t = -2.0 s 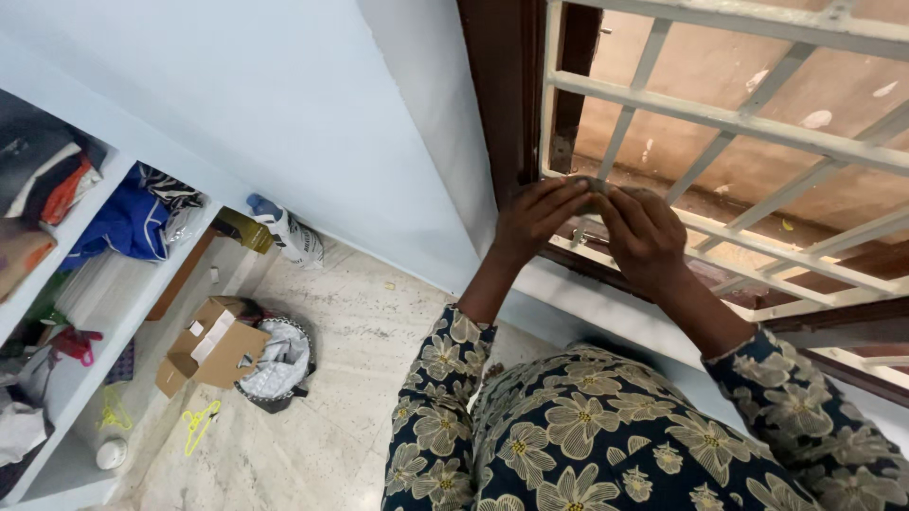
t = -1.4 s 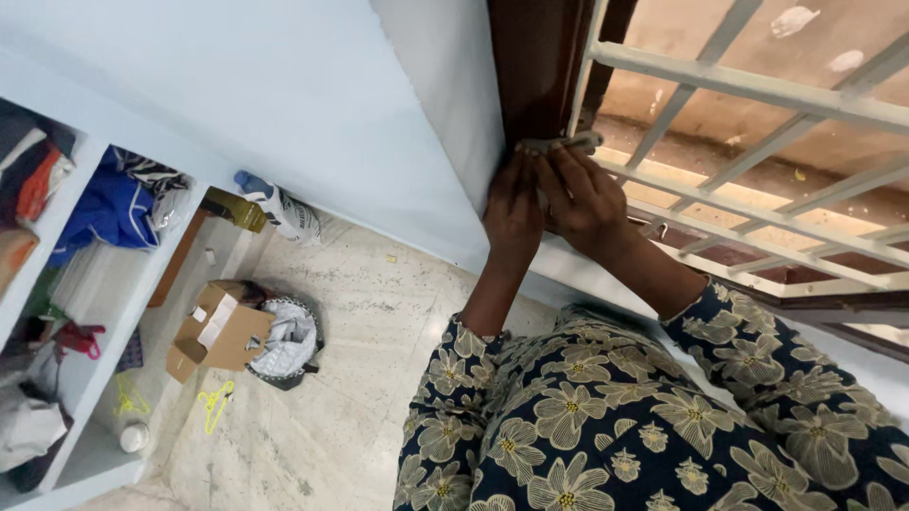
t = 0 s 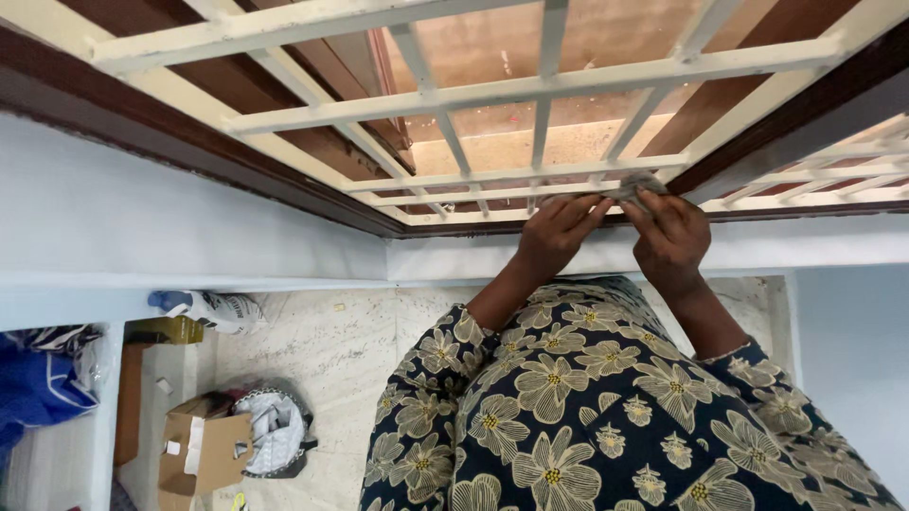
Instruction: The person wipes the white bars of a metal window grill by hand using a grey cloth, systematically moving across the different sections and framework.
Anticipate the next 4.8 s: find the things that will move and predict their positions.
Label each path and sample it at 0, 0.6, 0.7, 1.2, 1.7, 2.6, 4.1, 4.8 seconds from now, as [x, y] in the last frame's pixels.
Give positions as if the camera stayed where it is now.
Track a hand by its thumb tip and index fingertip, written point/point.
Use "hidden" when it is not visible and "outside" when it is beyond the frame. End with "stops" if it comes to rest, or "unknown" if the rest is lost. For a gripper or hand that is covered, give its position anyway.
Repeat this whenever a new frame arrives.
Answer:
grey cloth: [639, 187] [652, 215] [634, 218] [624, 224] [632, 184] [622, 194] [547, 204] [555, 208]
left hand: [586, 223]/[608, 198] [634, 242]/[658, 227] [616, 247]/[637, 232] [611, 236]/[601, 205] [619, 210]/[600, 180] [616, 226]/[595, 186] [539, 207]/[535, 195] [547, 207]/[542, 201]
right hand: [644, 217]/[625, 203] [683, 260]/[677, 231] [666, 262]/[661, 238] [622, 246]/[642, 221] [637, 200]/[646, 172] [616, 198]/[618, 184] [549, 209]/[551, 195] [561, 212]/[561, 209]

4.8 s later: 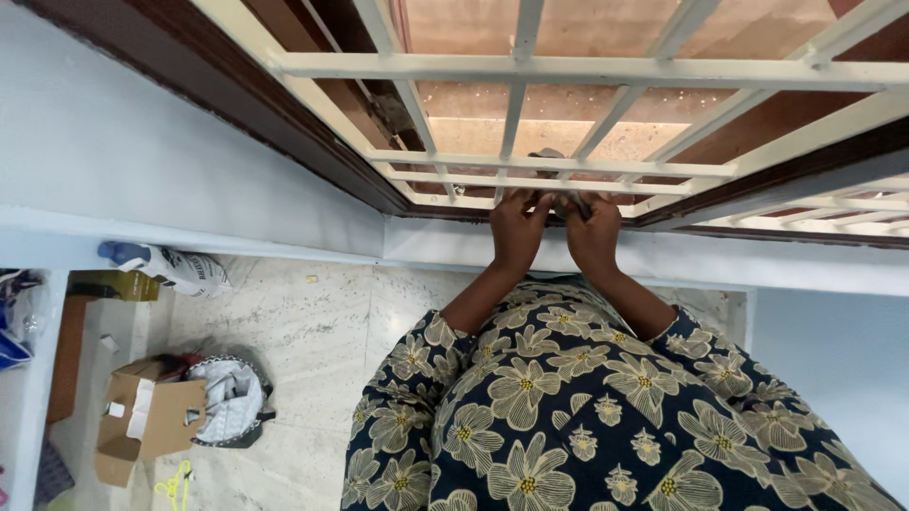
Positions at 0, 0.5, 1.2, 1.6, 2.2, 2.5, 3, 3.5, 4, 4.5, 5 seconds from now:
grey cloth: [558, 196] [539, 204] [516, 189] [508, 194] [505, 204] [495, 220] [473, 194] [468, 188] [450, 220] [419, 196] [454, 206]
left hand: [550, 195]/[545, 187] [545, 214]/[531, 205] [509, 186]/[499, 167] [505, 199]/[493, 182] [507, 209]/[495, 194] [503, 217]/[472, 208] [467, 186]/[455, 172] [465, 189]/[452, 177] [453, 220]/[430, 215] [435, 227]/[427, 207] [462, 229]/[457, 216]
right hand: [564, 200]/[563, 197] [557, 218]/[555, 200] [521, 215]/[521, 187] [520, 216]/[522, 181] [511, 248]/[522, 190] [513, 238]/[509, 197] [480, 233]/[485, 171] [481, 243]/[485, 182] [479, 257]/[472, 196] [453, 238]/[441, 187] [492, 241]/[472, 209]

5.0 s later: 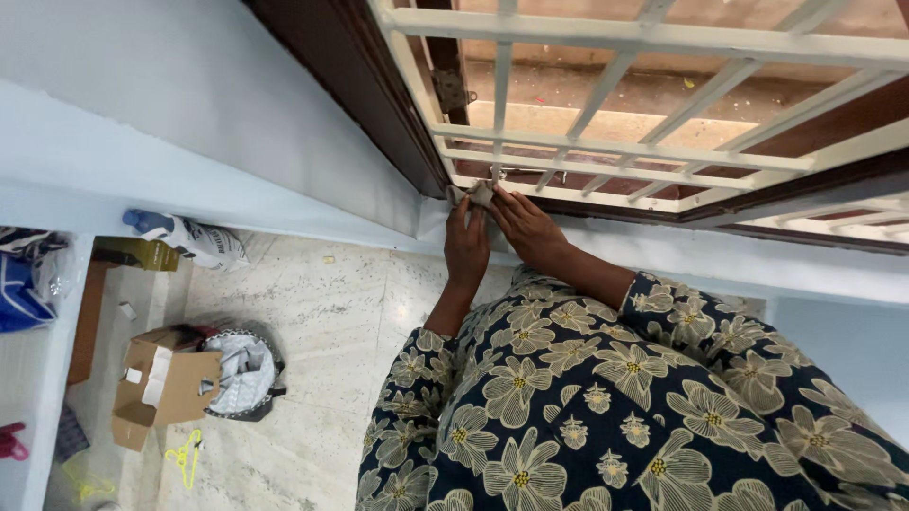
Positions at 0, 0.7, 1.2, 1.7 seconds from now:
grey cloth: [474, 196] [651, 211] [586, 212] [491, 212]
left hand: [481, 220]/[477, 206] [618, 235]/[641, 216] [569, 225]/[573, 213] [464, 217]/[455, 216]
right hand: [511, 232]/[493, 200] [651, 261]/[655, 224] [612, 254]/[602, 217] [545, 249]/[531, 215]

